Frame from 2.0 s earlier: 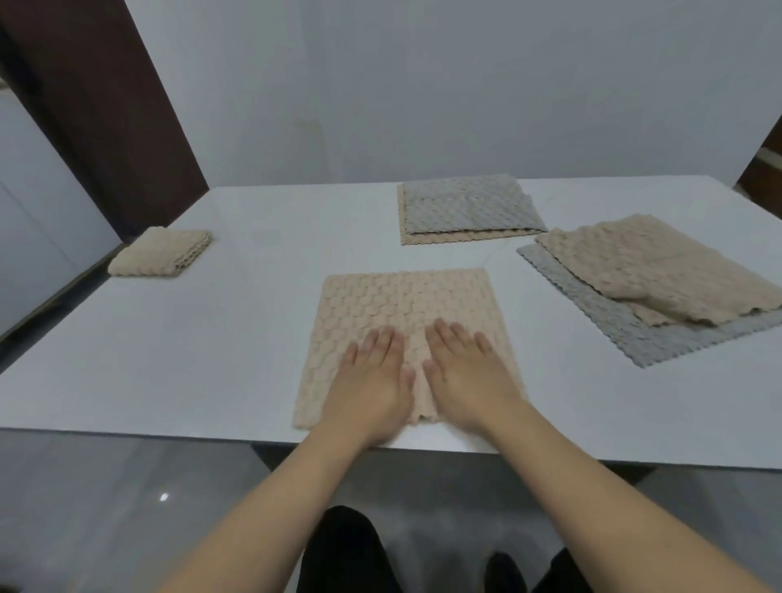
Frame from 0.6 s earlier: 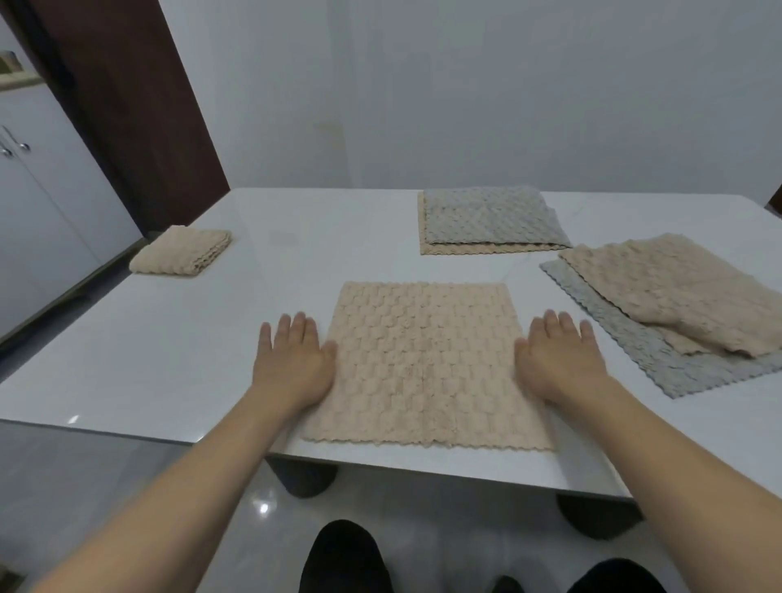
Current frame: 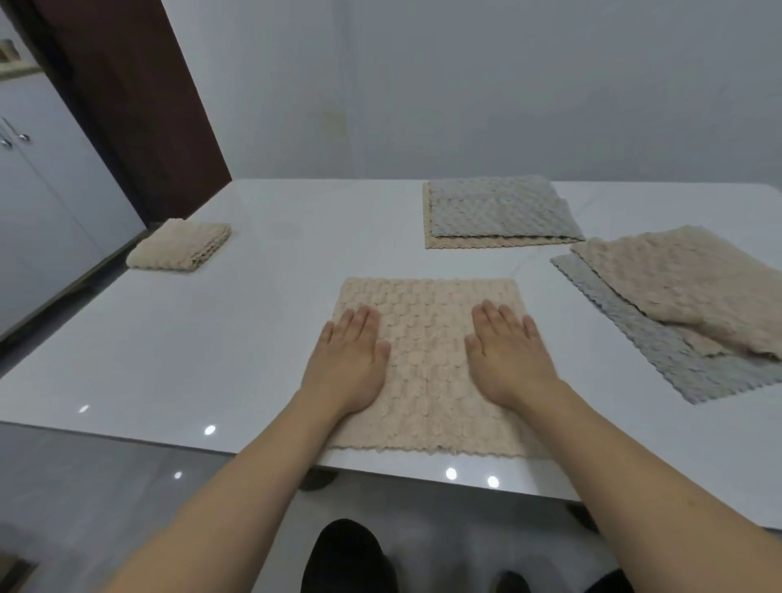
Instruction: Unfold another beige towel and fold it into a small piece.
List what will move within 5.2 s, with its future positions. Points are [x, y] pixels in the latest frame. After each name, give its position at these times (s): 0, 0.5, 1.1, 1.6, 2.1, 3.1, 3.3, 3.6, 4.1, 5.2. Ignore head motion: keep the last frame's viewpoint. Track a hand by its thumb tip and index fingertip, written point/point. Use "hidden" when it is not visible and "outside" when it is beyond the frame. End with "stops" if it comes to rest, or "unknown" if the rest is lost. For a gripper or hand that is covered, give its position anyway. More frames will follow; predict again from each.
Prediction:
beige textured towel: [430, 355] [430, 355] [430, 355] [430, 355] [430, 355] [432, 344] [436, 331] [435, 306] [438, 303] [442, 330]
left hand: [382, 338]/[372, 306] [418, 317]/[411, 286] [362, 312]/[357, 285] [416, 293]/[413, 268] [366, 292]/[359, 269] [356, 277]/[365, 280] [360, 268]/[365, 271] [369, 243]/[370, 242] [352, 264]/[353, 262] [351, 363]/[357, 359]
right hand: [474, 333]/[480, 303] [443, 305]/[450, 281] [499, 302]/[508, 279] [448, 290]/[455, 268] [482, 289]/[487, 267] [495, 270]/[502, 275] [496, 255]/[512, 267] [499, 242]/[503, 246] [526, 260]/[520, 259] [534, 355]/[529, 345]

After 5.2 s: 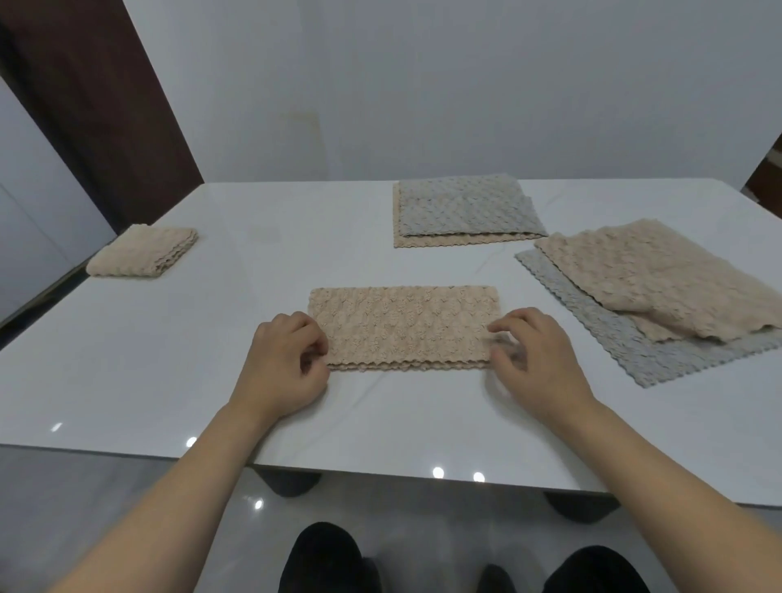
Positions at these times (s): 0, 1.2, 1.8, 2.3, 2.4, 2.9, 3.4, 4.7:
left hand: [315, 363]/[322, 359] [387, 362]/[383, 368] [370, 270]/[386, 259] [394, 312]/[389, 286] [384, 310]/[377, 286] [347, 306]/[336, 283] [364, 311]/[360, 287] [419, 318]/[417, 290]
right hand: [495, 348]/[490, 338] [510, 380]/[494, 373] [435, 285]/[432, 270] [436, 309]/[438, 286] [444, 308]/[447, 285] [478, 309]/[485, 285] [480, 310]/[485, 286] [484, 313]/[488, 288]

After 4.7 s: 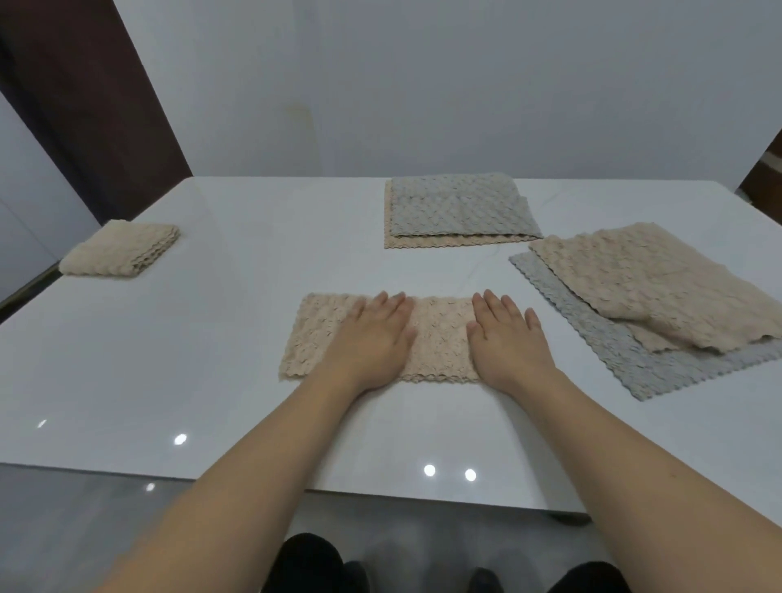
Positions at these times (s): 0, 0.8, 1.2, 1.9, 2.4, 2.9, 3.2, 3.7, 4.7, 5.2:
beige textured towel: [415, 336] [415, 336] [415, 336] [396, 338] [395, 351] [397, 392] [400, 389] [421, 364] [470, 326] [467, 322]
left hand: [409, 324]/[407, 294] [317, 328]/[316, 297] [316, 330]/[318, 299] [329, 311]/[317, 308] [300, 352]/[304, 349] [282, 367]/[312, 370] [289, 377]/[317, 369] [384, 299]/[375, 310] [434, 283]/[419, 294] [436, 280]/[418, 291]
right hand: [477, 319]/[481, 292] [377, 315]/[385, 289] [441, 313]/[447, 288] [452, 311]/[462, 287] [356, 382]/[374, 388] [290, 473]/[348, 427] [332, 459]/[354, 438] [427, 341]/[433, 357] [486, 306]/[496, 324] [489, 308]/[496, 308]

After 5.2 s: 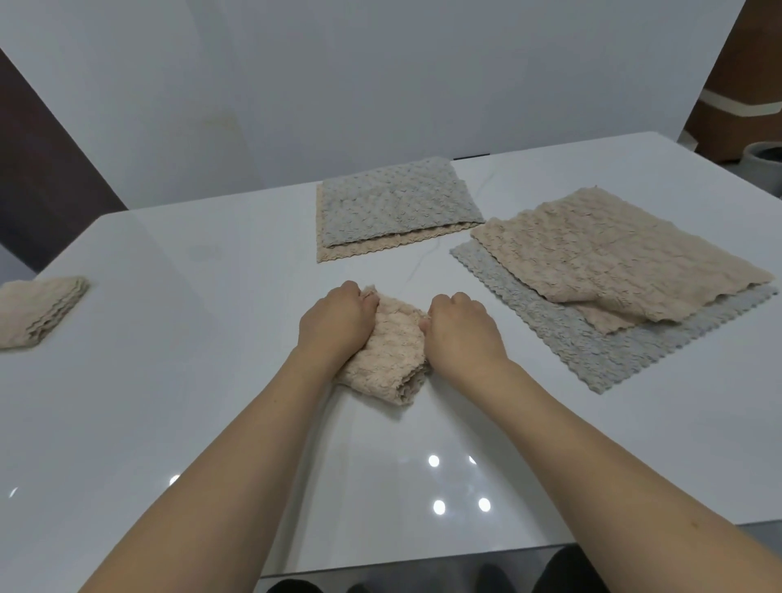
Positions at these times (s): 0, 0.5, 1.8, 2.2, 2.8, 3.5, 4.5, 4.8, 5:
beige textured towel: [391, 346] [388, 346] [378, 331] [377, 341] [374, 332] [371, 313] [381, 303] stops
left hand: [370, 291]/[354, 307] [365, 289]/[353, 299] [341, 317]/[335, 316] [321, 335]/[308, 332] [355, 353]/[329, 346] [383, 382]/[376, 360] [381, 355]/[373, 339] [379, 345]/[368, 346] [366, 338]/[364, 357]
right hand: [429, 315]/[439, 312] [398, 287]/[417, 297] [396, 285]/[419, 306] [396, 289]/[417, 309] [398, 284]/[422, 308] [403, 275]/[424, 301] [411, 263]/[433, 291] stops

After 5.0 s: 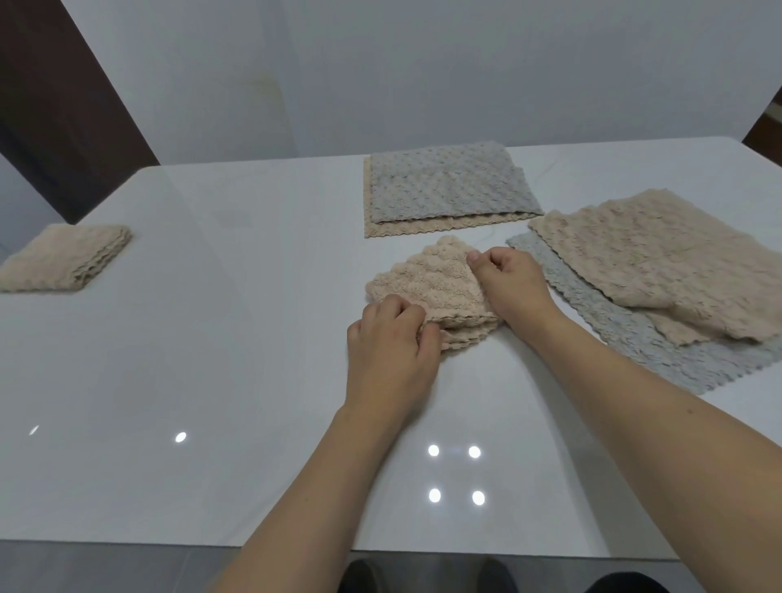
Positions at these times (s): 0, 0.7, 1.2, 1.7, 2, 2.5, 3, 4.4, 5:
beige textured towel: [436, 289] [433, 283] [426, 300] [426, 300] [429, 301] [424, 303] [425, 304] [421, 287] [341, 308]
left hand: [425, 320]/[419, 339] [429, 352]/[422, 324] [420, 348]/[409, 319] [420, 354]/[408, 320] [416, 367]/[413, 316] [414, 326]/[398, 335] [434, 337]/[392, 334] [380, 249]/[377, 278] [292, 274]/[293, 294]
right hand: [470, 249]/[490, 281] [468, 252]/[482, 282] [465, 257]/[477, 283] [464, 259]/[477, 286] [467, 256]/[480, 284] [467, 255]/[479, 285] [466, 256]/[480, 284] [459, 222]/[423, 265] [390, 258]/[394, 268]

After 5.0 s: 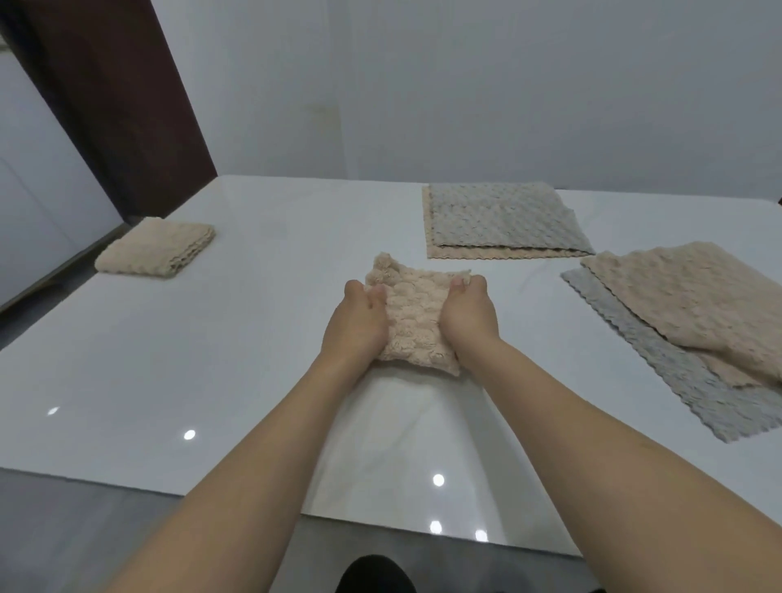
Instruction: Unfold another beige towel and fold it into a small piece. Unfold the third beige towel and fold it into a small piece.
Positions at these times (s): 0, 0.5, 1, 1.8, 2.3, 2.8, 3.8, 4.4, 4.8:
beige textured towel: [415, 318] [357, 205] [360, 196] [353, 189] stops
beige textured towel: [706, 306] [706, 306] [706, 306] [706, 306] [675, 296] [648, 293] [500, 274] [432, 202] [437, 362]
left hand: [377, 283]/[371, 301] [321, 194]/[318, 199] [328, 190]/[329, 177] [407, 196]/[399, 183] [630, 352]/[627, 329] [650, 323]/[648, 302] [563, 151]/[565, 165] [449, 176]/[458, 188] [441, 507]/[423, 525]
right hand: [463, 278]/[461, 287] [381, 184]/[386, 186] [390, 180]/[397, 174] [475, 184]/[476, 171] [685, 330]/[684, 324] [722, 327]/[727, 331] outside/[762, 151] [671, 158]/[661, 157] [644, 436]/[637, 447]

